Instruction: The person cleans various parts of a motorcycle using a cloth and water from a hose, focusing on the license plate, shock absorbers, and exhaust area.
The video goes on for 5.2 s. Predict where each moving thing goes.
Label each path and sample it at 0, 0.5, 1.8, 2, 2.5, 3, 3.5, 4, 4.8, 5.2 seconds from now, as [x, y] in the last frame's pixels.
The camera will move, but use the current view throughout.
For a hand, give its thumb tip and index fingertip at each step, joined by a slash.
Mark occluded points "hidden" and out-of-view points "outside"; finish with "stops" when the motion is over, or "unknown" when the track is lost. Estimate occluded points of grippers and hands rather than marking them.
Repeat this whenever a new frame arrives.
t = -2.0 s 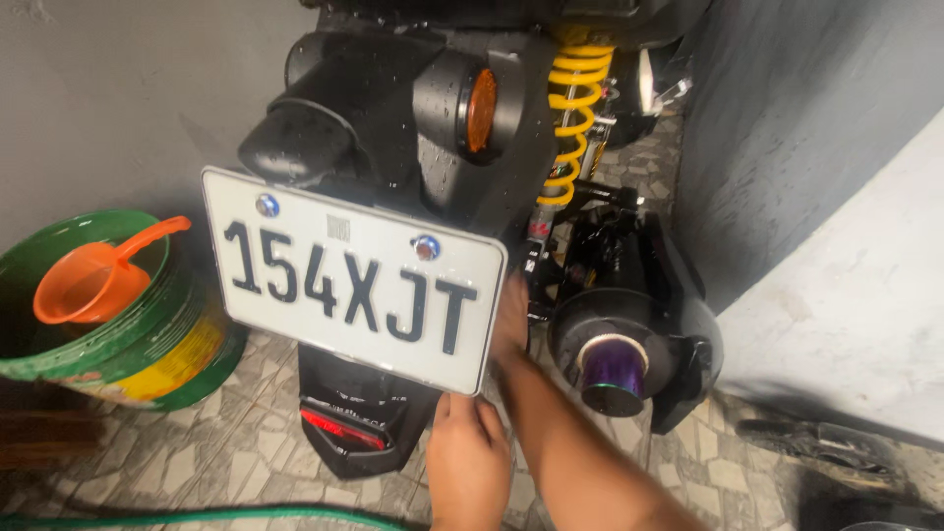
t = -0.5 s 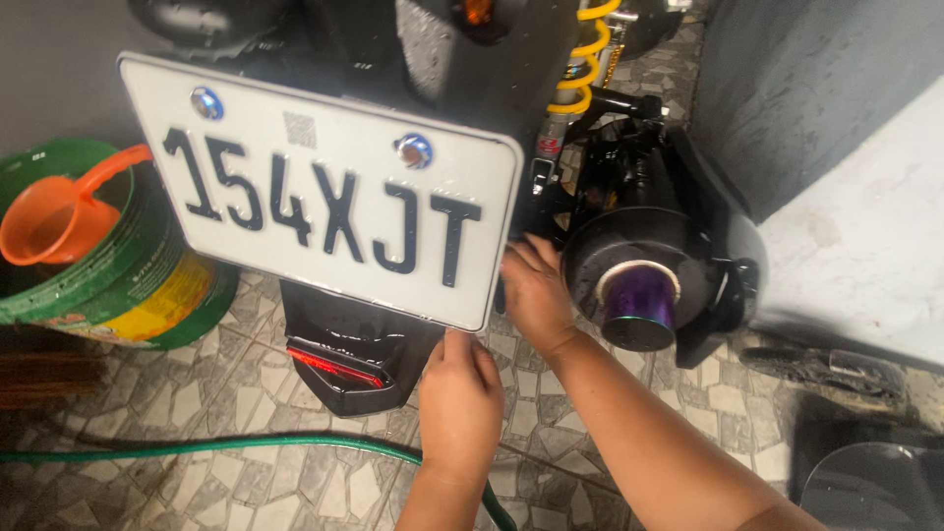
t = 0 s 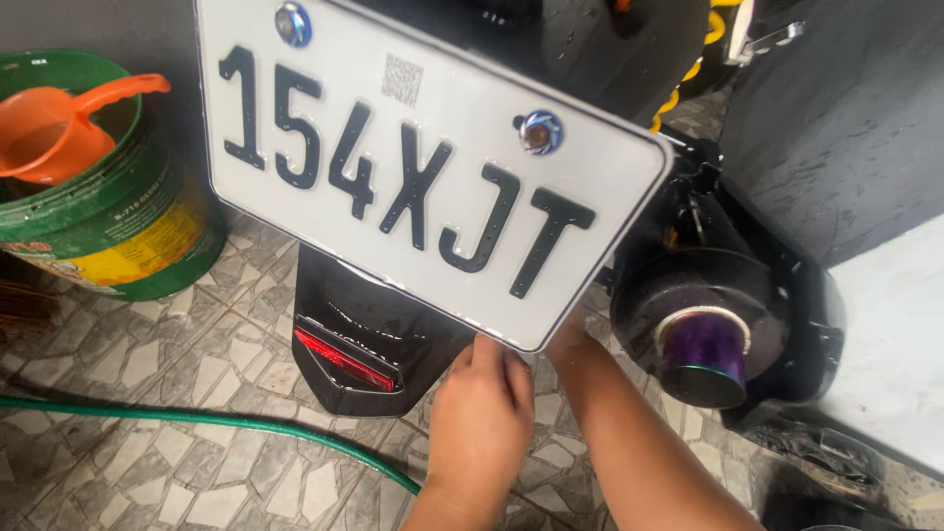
green garden hose: [376, 462] [503, 359] [507, 336] [508, 331] [495, 324] [498, 331] [479, 332] [499, 318] [547, 271] [505, 349]
red cleaning cloth: hidden hidden [597, 286] [586, 299] [563, 247] [553, 293] [510, 333] [536, 197] hidden hidden
left hand: [511, 355]/[499, 350] [506, 377]/[504, 328] [496, 384]/[499, 328] [495, 378]/[493, 323] [479, 378]/[482, 324] [472, 401]/[479, 338] [464, 389]/[464, 332] [482, 386]/[486, 318] [499, 384]/[504, 314] [516, 375]/[487, 339]
right hand: [499, 276]/[507, 257] [501, 316]/[495, 284] [607, 272]/[595, 252] [612, 295]/[596, 281] [517, 256]/[568, 241] [561, 280]/[548, 271] [529, 307]/[510, 289] [501, 224]/[494, 197] [540, 167]/[531, 141] [521, 213]/[491, 207]

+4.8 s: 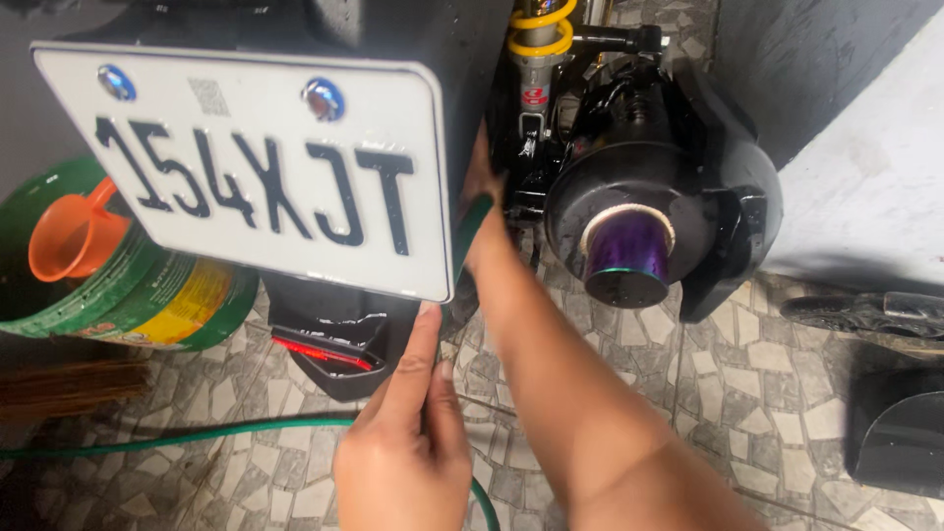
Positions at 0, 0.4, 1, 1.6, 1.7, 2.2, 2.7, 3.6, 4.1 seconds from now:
green garden hose: [465, 243] [442, 335] [452, 342] [454, 351] [456, 349] [467, 335] [451, 339] outside outside
red cleaning cloth: hidden hidden [543, 113] [546, 106] [547, 105] [549, 100] [542, 116] [568, 146] outside
left hand: [444, 371]/[429, 301] [457, 358]/[423, 328] [468, 355]/[437, 323] [471, 359]/[437, 331] [470, 355]/[436, 329] [485, 343]/[444, 314] [471, 349]/[436, 320] unknown
right hand: [460, 128]/[454, 100] [478, 176]/[448, 178] [515, 135]/[552, 102] [511, 154]/[484, 151] [485, 164]/[506, 140] [533, 139]/[579, 112] [528, 166]/[562, 126] [542, 32]/[522, 113] outside

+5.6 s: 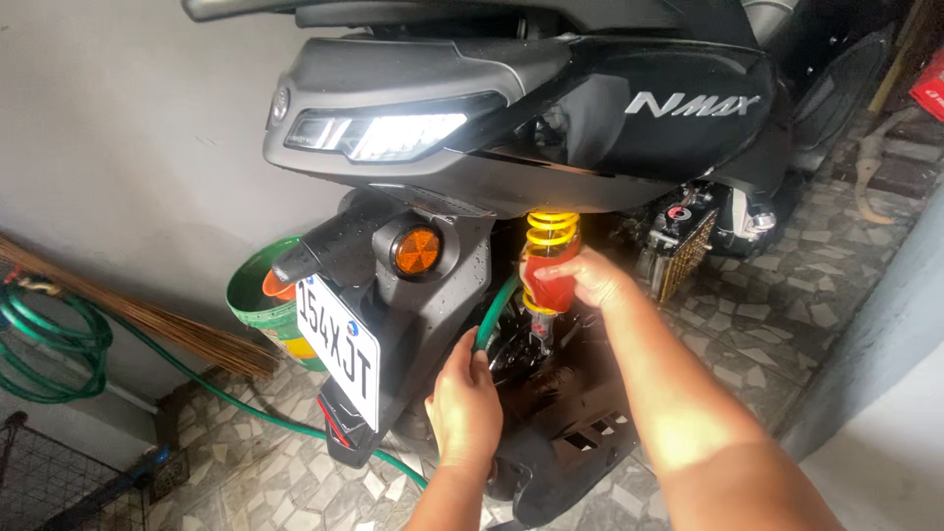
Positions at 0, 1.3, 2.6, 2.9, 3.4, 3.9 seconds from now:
green garden hose: [490, 319] [492, 301] [493, 293] [501, 293] stops
red cleaning cloth: [549, 277] [538, 237] [558, 238] [560, 233] [552, 253] [555, 231]
left hand: [483, 355]/[475, 332] [487, 334]/[476, 307] [481, 331]/[475, 303] [492, 331]/[484, 305] stops
right hand: [541, 276]/[532, 251] [525, 230]/[552, 198] [545, 222]/[541, 203] [533, 230]/[553, 215] [533, 250]/[556, 230] [533, 226]/[545, 209]

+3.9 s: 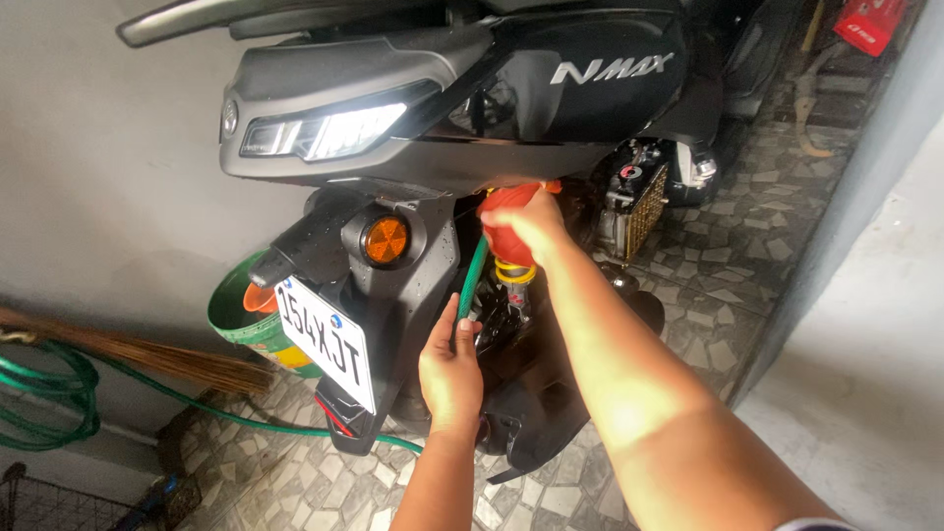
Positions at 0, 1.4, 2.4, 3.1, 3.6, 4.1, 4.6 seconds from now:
green garden hose: [470, 283] [472, 291] [468, 292] [454, 296] [455, 293] [463, 283] [470, 289]
red cleaning cloth: [510, 221] [520, 275] [514, 269] [472, 318] [513, 306] [529, 242] [530, 239]
right hand: [489, 221]/[497, 202] [500, 270]/[500, 245] [496, 258]/[492, 242] [473, 303]/[460, 280] [509, 304]/[494, 289] [517, 235]/[513, 224] [527, 204]/[524, 203]

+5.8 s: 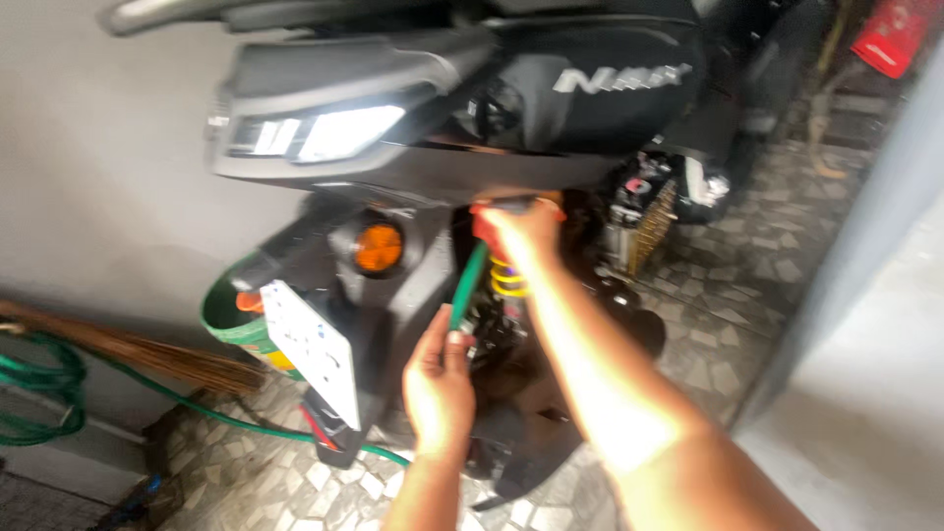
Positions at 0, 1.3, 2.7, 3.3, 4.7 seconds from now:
green garden hose: [466, 286] [502, 281] [549, 259] [407, 402] [460, 351]
red cleaning cloth: [499, 221] [526, 304] [520, 325] [528, 323] hidden
left hand: [460, 333]/[448, 308] [492, 304]/[481, 279] [539, 272]/[547, 236] [532, 244]/[530, 227] [533, 258]/[526, 237]
right hand: [480, 209]/[482, 202] [532, 295]/[541, 282] [529, 299]/[534, 292] [532, 298]/[538, 297] [523, 198]/[512, 191]

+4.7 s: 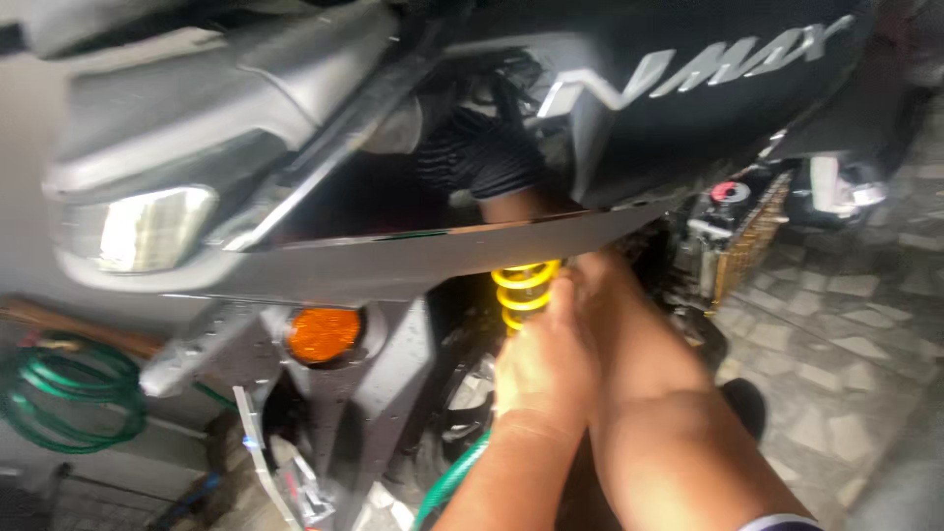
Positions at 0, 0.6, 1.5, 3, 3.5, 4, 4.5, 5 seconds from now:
green garden hose: [454, 475] [460, 485] [455, 479] [457, 480] [458, 482] [516, 384] [568, 295] [573, 293]
right hand: [588, 176]/[573, 166] [582, 188]/[566, 181] [575, 195]/[563, 196] [603, 200]/[592, 192] [621, 198]/[606, 192] [626, 200]/[608, 191] [596, 196]/[573, 184] [667, 214]/[652, 185]

